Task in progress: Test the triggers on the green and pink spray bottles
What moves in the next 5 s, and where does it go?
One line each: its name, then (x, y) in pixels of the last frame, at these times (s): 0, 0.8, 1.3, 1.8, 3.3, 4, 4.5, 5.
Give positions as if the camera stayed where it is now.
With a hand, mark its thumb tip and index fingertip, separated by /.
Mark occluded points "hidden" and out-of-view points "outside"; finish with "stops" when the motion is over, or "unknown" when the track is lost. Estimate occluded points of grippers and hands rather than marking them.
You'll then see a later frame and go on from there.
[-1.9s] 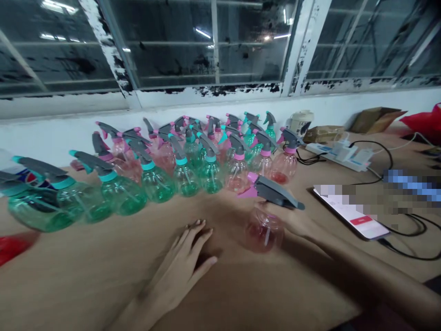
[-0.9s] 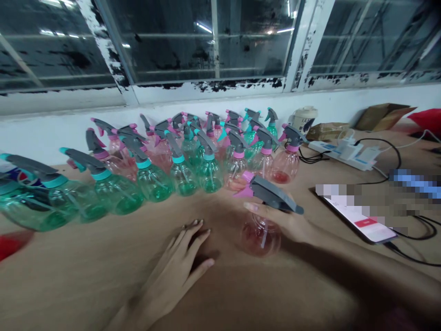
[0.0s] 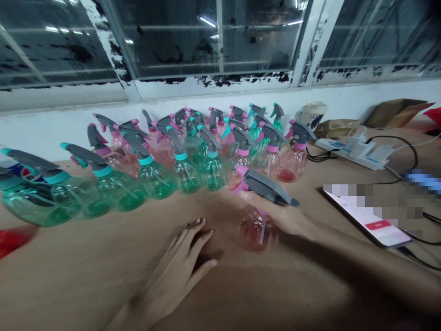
pink spray bottle: (259, 222) (257, 219) (260, 219) (260, 219) (261, 221) (264, 221) (261, 223) (270, 229)
right hand: (243, 197)/(239, 191) (243, 198)/(239, 190) (246, 196)/(244, 193) (249, 198)/(255, 200) (246, 198)/(249, 199) (248, 196)/(247, 198) (247, 204)/(246, 186) (258, 210)/(262, 199)

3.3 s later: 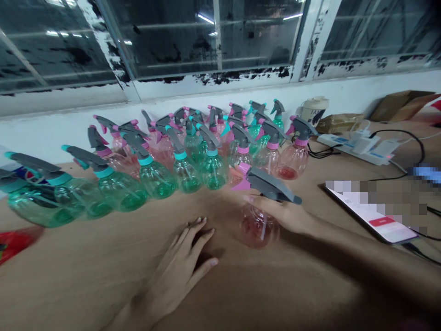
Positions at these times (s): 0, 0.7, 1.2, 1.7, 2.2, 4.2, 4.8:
pink spray bottle: (260, 219) (263, 219) (261, 221) (270, 226) hidden hidden (321, 157)
green spray bottle: (39, 202) (39, 202) (39, 202) (39, 202) (39, 202) (33, 219) outside
left hand: (214, 260)/(213, 232) (214, 260)/(213, 232) (215, 260)/(213, 233) (215, 261)/(214, 234) (215, 259)/(213, 233) (37, 215)/(2, 210) (23, 255)/outside
right hand: (245, 197)/(248, 197) (246, 194)/(246, 196) (246, 202)/(245, 185) (257, 208)/(261, 197) unknown

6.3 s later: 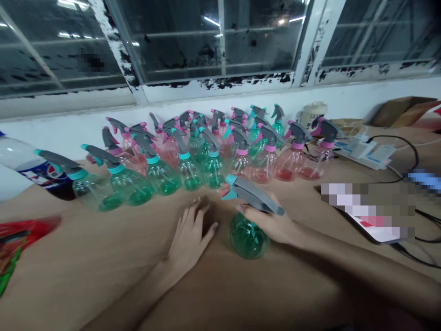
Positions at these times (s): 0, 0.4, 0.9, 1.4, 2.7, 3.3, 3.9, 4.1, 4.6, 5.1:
right hand: (241, 210)/(224, 197) (236, 206)/(217, 192) (232, 201)/(224, 197) (231, 201)/(226, 196) (233, 198)/(232, 198) (234, 200)/(227, 192) (236, 206)/(223, 192) (235, 206)/(224, 198) (232, 200)/(235, 203) (230, 205)/(220, 187)

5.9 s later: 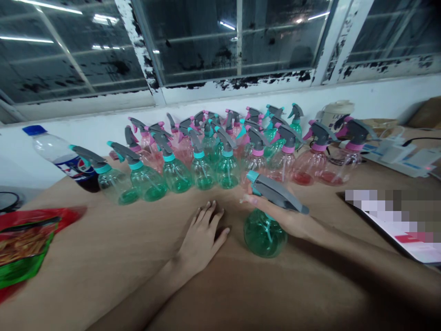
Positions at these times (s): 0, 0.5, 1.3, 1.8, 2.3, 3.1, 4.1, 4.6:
green spray bottle: (265, 227) (266, 226) (267, 226) (272, 227) (209, 247) (97, 282) (64, 208) (72, 199)
green spray bottle: (116, 184) (116, 184) (116, 184) (116, 184) (116, 184) (116, 184) (115, 200) (114, 209)
left hand: (227, 229)/(224, 212) (227, 229)/(224, 212) (227, 229)/(224, 213) (226, 228)/(224, 211) (226, 229)/(222, 211) (148, 264)/(134, 231) (77, 210)/(66, 199) (86, 202)/(72, 190)
right hand: (248, 200)/(248, 201) (248, 207)/(238, 188) (248, 202)/(239, 193) (251, 200)/(257, 207) unknown

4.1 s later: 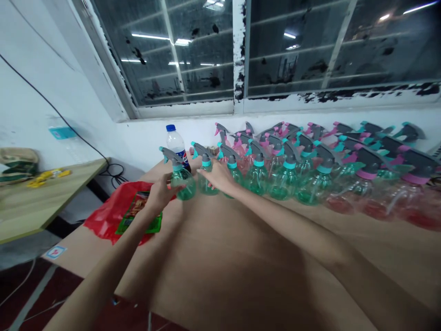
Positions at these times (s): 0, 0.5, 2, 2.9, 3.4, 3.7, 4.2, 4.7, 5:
green spray bottle: (183, 181) (185, 176) (216, 171) stops
green spray bottle: (207, 184) (205, 190) (380, 268) (380, 250) (383, 252) stops
left hand: (183, 185)/(176, 174) (187, 180)/(178, 168) (422, 327)/(377, 237) (313, 234)/(309, 214) stops

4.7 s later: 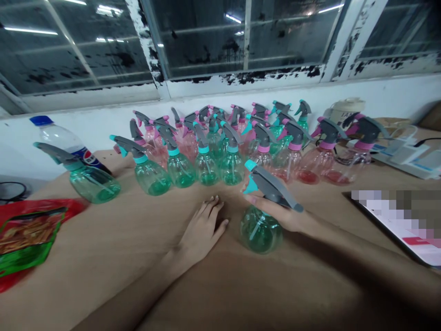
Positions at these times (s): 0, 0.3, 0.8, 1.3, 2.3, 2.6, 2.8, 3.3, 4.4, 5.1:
right hand: (248, 198)/(252, 195) (248, 199)/(250, 195) (248, 200)/(244, 178) (248, 200)/(244, 184) (247, 199)/(247, 177) (247, 199)/(248, 182) (247, 198)/(248, 186) (252, 197)/(259, 199) unknown

